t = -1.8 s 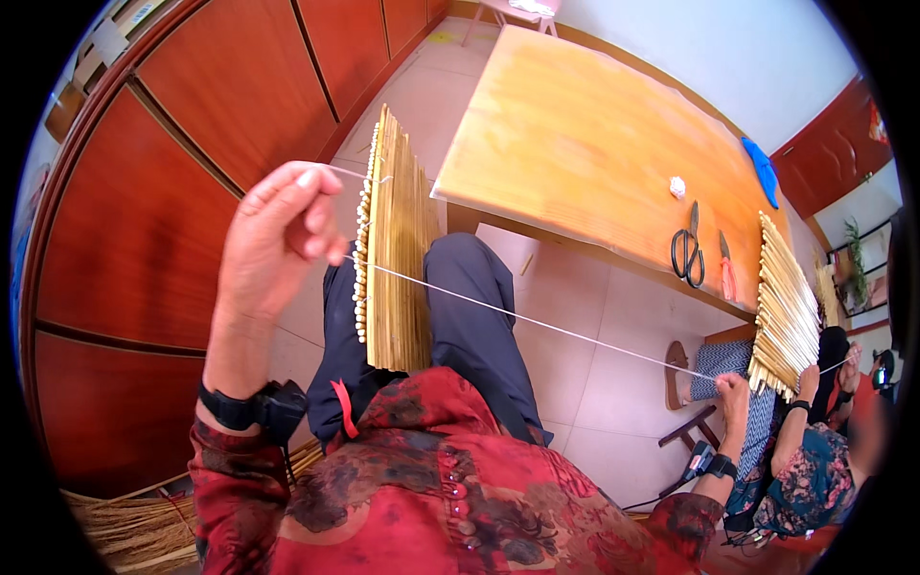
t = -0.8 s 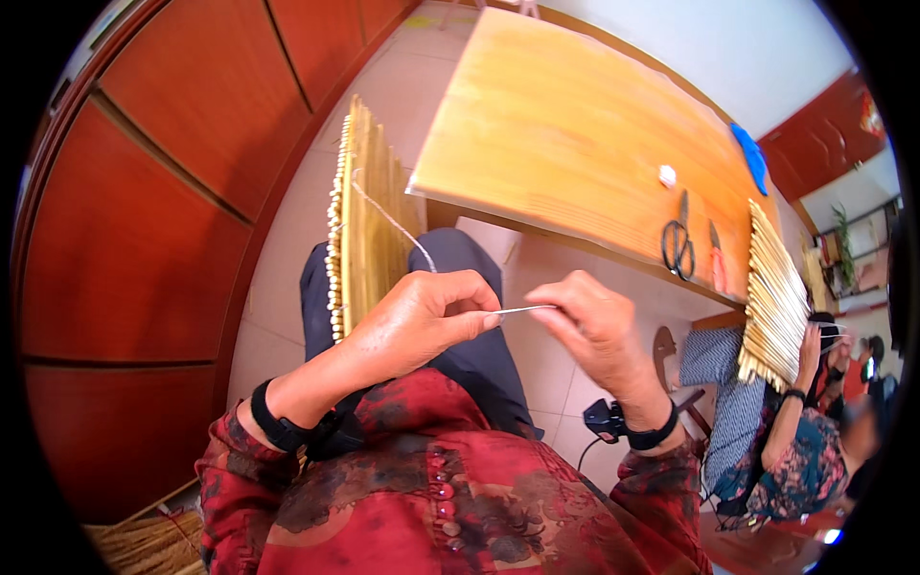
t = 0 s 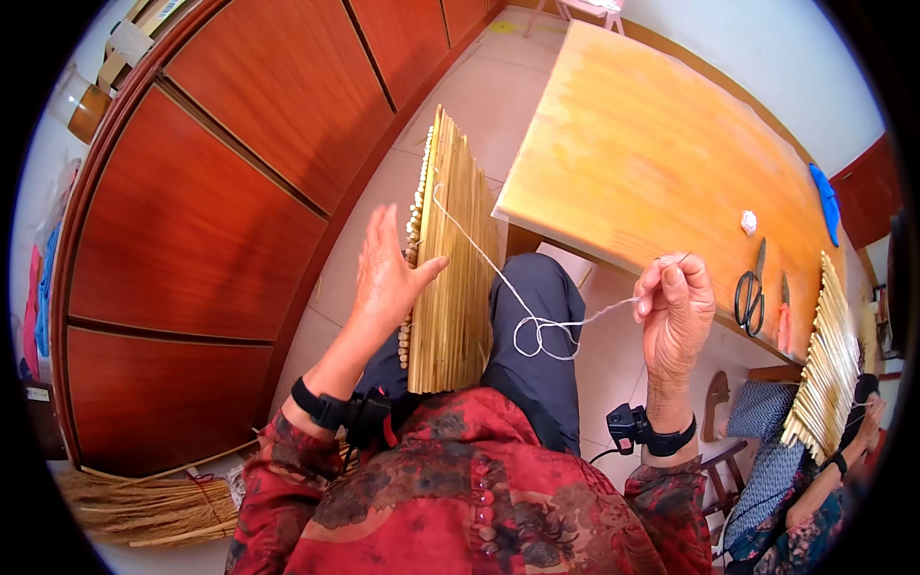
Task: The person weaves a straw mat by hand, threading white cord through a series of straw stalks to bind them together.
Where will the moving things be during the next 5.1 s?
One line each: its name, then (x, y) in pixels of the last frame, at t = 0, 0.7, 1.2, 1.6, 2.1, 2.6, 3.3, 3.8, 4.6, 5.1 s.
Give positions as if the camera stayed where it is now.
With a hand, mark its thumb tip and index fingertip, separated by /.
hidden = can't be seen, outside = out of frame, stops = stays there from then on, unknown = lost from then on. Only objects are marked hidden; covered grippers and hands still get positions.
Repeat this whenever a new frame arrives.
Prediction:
straw stalk mat: (450, 259) (432, 253) (341, 259) (325, 268) (343, 247) (346, 239) (354, 244) (357, 233) (363, 238) (366, 238)
white cord with needle: (535, 319) (501, 293) (343, 275) (345, 296) (341, 261) (345, 240) (354, 228) (355, 243) (373, 238) (414, 275)
left hand: (433, 253)/(405, 207) (399, 263)/(403, 219) (324, 339)/(307, 251) (323, 353)/(314, 263) (337, 336)/(323, 250) (340, 319)/(329, 239) (340, 317)/(334, 236) (344, 319)/(339, 237) (354, 327)/(352, 242) (360, 328)/(355, 243)
right hand: (669, 269)/(661, 271) (531, 292)/(518, 284) (375, 285)/(367, 272) (369, 283)/(364, 270) (355, 270)/(361, 265) (359, 256)/(363, 242) (375, 234)/(382, 231) (385, 248)/(383, 236) (392, 266)/(380, 249) unknown

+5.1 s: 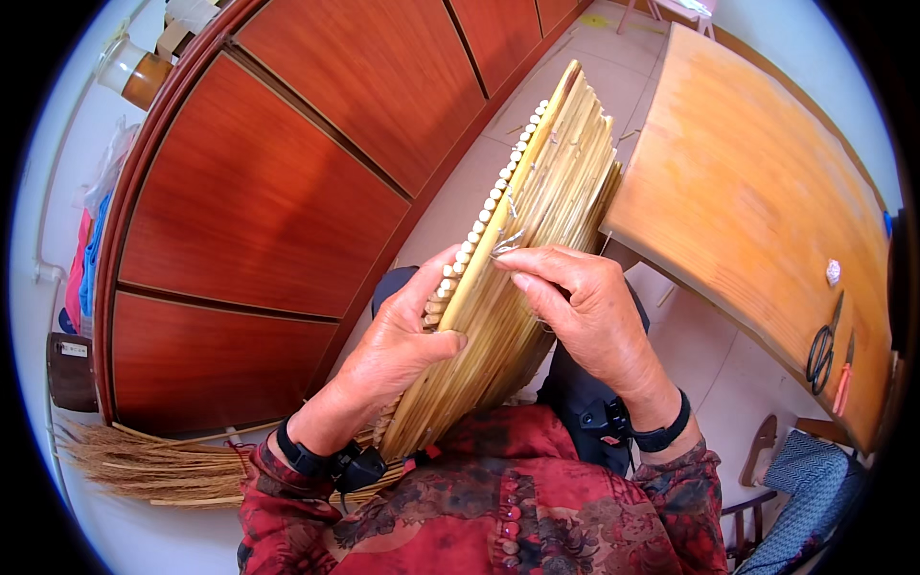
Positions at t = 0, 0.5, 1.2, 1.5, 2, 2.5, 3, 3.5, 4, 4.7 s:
straw stalk mat: (499, 252) (548, 298) (504, 276) (516, 275) (533, 263) (533, 259) stops
white cord with needle: (537, 295) (573, 339) (603, 281) (613, 270) (600, 322) (597, 322) (591, 318) (589, 319) (586, 319) (583, 311)
left hand: (467, 342)/(470, 247) (516, 371)/(540, 283) (544, 359)/(552, 270) (556, 334)/(564, 253) (564, 320)/(572, 243) (561, 317)/(570, 244) (555, 313)/(565, 239) unknown

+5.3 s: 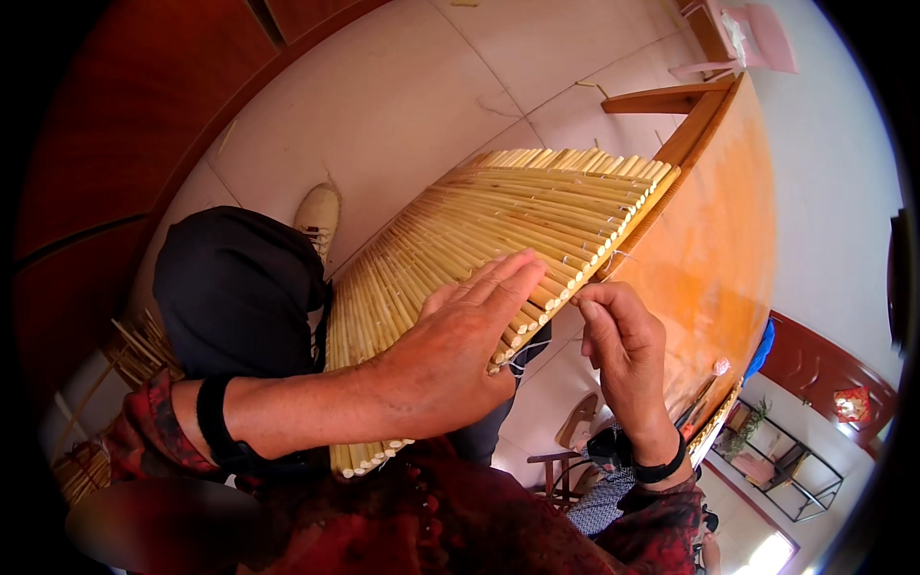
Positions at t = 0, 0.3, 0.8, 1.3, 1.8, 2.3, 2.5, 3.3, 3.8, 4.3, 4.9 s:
straw stalk mat: (467, 259) (465, 260) (460, 261) (459, 260) (468, 262) (390, 281) (459, 326) (256, 334) (248, 296) (251, 291) (250, 284)
white cord with needle: (517, 362) (518, 366) (519, 363) (521, 358) (508, 371) (560, 366) (598, 413) (450, 421) (480, 380) (473, 370) (466, 373)
left hand: (496, 362)/(535, 262) (492, 359)/(533, 264) (493, 356)/(534, 263) (497, 356)/(533, 266) (491, 329)/(538, 248) (397, 278)/(536, 145) (467, 328)/(666, 176) (241, 348)/(293, 332) (266, 357)/(300, 337) (266, 355)/(293, 339) (260, 342)/(291, 333)
right hand: (586, 308)/(578, 301) (581, 302)/(571, 300) (577, 289)/(559, 282) (569, 270)/(554, 283) (570, 254)/(564, 266) (653, 323)/(661, 296) (631, 341)/(638, 318) (372, 336)/(373, 323) (310, 333)/(321, 341) (309, 338)/(318, 337) (305, 323)/(312, 331)

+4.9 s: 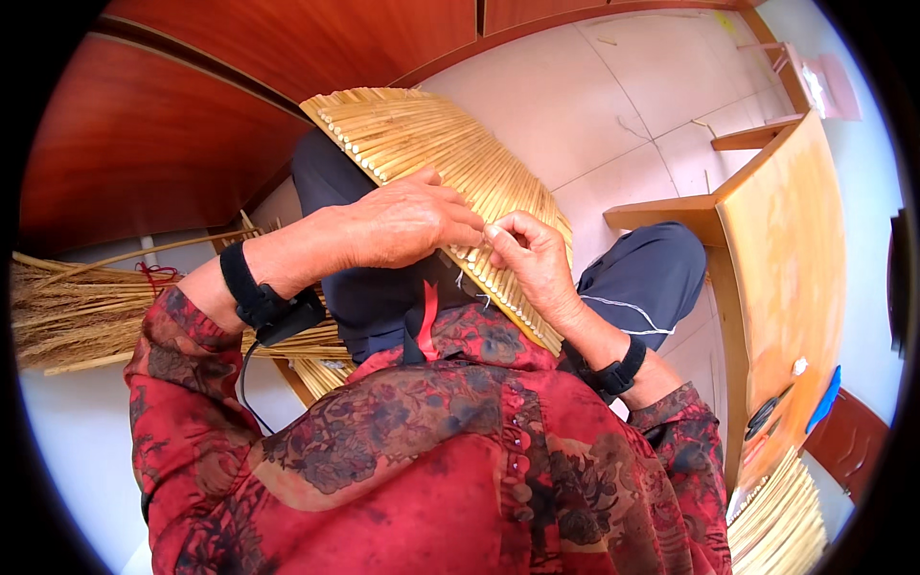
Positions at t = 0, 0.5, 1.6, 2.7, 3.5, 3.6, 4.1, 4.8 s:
straw stalk mat: (453, 184) (454, 195) (442, 219) (445, 206) (448, 202) (451, 197) (518, 151) (497, 174)
white cord with needle: (618, 305) (579, 312) (469, 250) (462, 246) (467, 272) (469, 267) (544, 173) (543, 179)
left hand: (440, 238)/(472, 238) (438, 243)/(463, 244) (449, 264)/(448, 244) (450, 235)/(453, 233) (461, 219)/(474, 247) (463, 216)/(482, 244) (501, 216)/(499, 195) (538, 205)/(537, 207)
right hand: (489, 233)/(491, 244) (579, 156)/(568, 169) (478, 249)/(478, 235) (469, 240)/(471, 243) (483, 269)/(492, 227) (480, 278)/(488, 219) (560, 217)/(571, 172) (529, 230)/(540, 191)

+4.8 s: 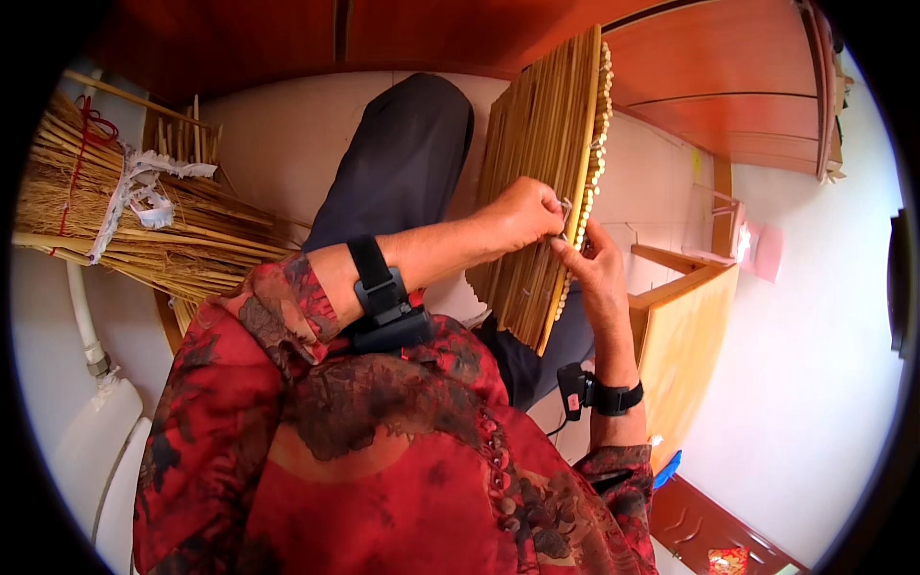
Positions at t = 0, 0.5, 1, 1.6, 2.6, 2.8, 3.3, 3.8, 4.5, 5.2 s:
straw stalk mat: (543, 187) (544, 192) (540, 195) (545, 193) (546, 202) (542, 206) (567, 219) stops
white cord with needle: (565, 210) (550, 245) (538, 244) (529, 254) (517, 272) (514, 276) (542, 266) (541, 277) (559, 269) (562, 275)
left hand: (563, 228)/(558, 229) (548, 268)/(548, 270) (524, 289)/(521, 290) (512, 310)/(514, 301) (503, 327)/(501, 332) (501, 334)/(500, 336) (514, 306)/(511, 311) (548, 239)/(553, 231) (559, 269)/(553, 275) (581, 256)/(574, 257)
right hand: (554, 243)/(564, 218) (564, 238)/(574, 218) (556, 228)/(569, 209) (554, 226)/(569, 207) (552, 225)/(567, 205) (549, 227)/(564, 208) (578, 255)/(588, 239) (574, 270)/(583, 249) (572, 280)/(587, 254) (574, 279)/(587, 256)

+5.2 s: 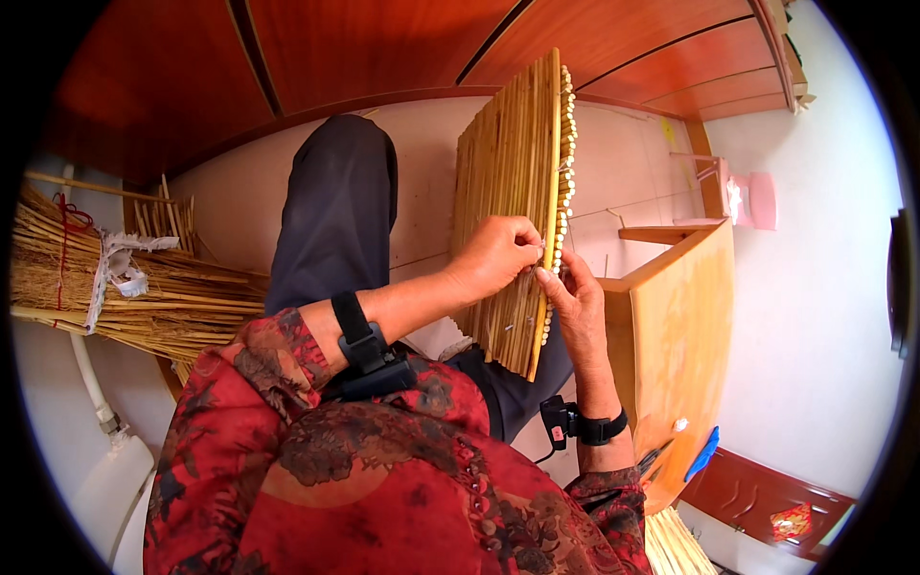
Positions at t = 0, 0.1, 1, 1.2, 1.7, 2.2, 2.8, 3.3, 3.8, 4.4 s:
straw stalk mat: (515, 213) (515, 213) (510, 211) (513, 218) (519, 224) (527, 212) (502, 211) (539, 215) (518, 210) (524, 215)
white cord with needle: (529, 273) (531, 264) (515, 268) (513, 258) (513, 285) (507, 271) (417, 195) (542, 243) (616, 244) (606, 290)
left hand: (541, 249)/(535, 252) (538, 249)/(535, 252) (501, 291)/(499, 302) (491, 280)/(497, 287) (492, 346)/(494, 350) (437, 367)/(438, 376) (325, 105)/(334, 113) (515, 168)/(544, 164) (509, 190)/(529, 199) (509, 214)/(550, 205)
right hand: (538, 274)/(550, 247) (537, 276)/(550, 250) (536, 269)/(548, 251) (538, 260)/(552, 244) (553, 233)/(558, 234) (570, 214)/(572, 216) (517, 269)/(524, 250) (557, 261)/(552, 255) (708, 275)/(699, 272) (731, 355)/(728, 353)

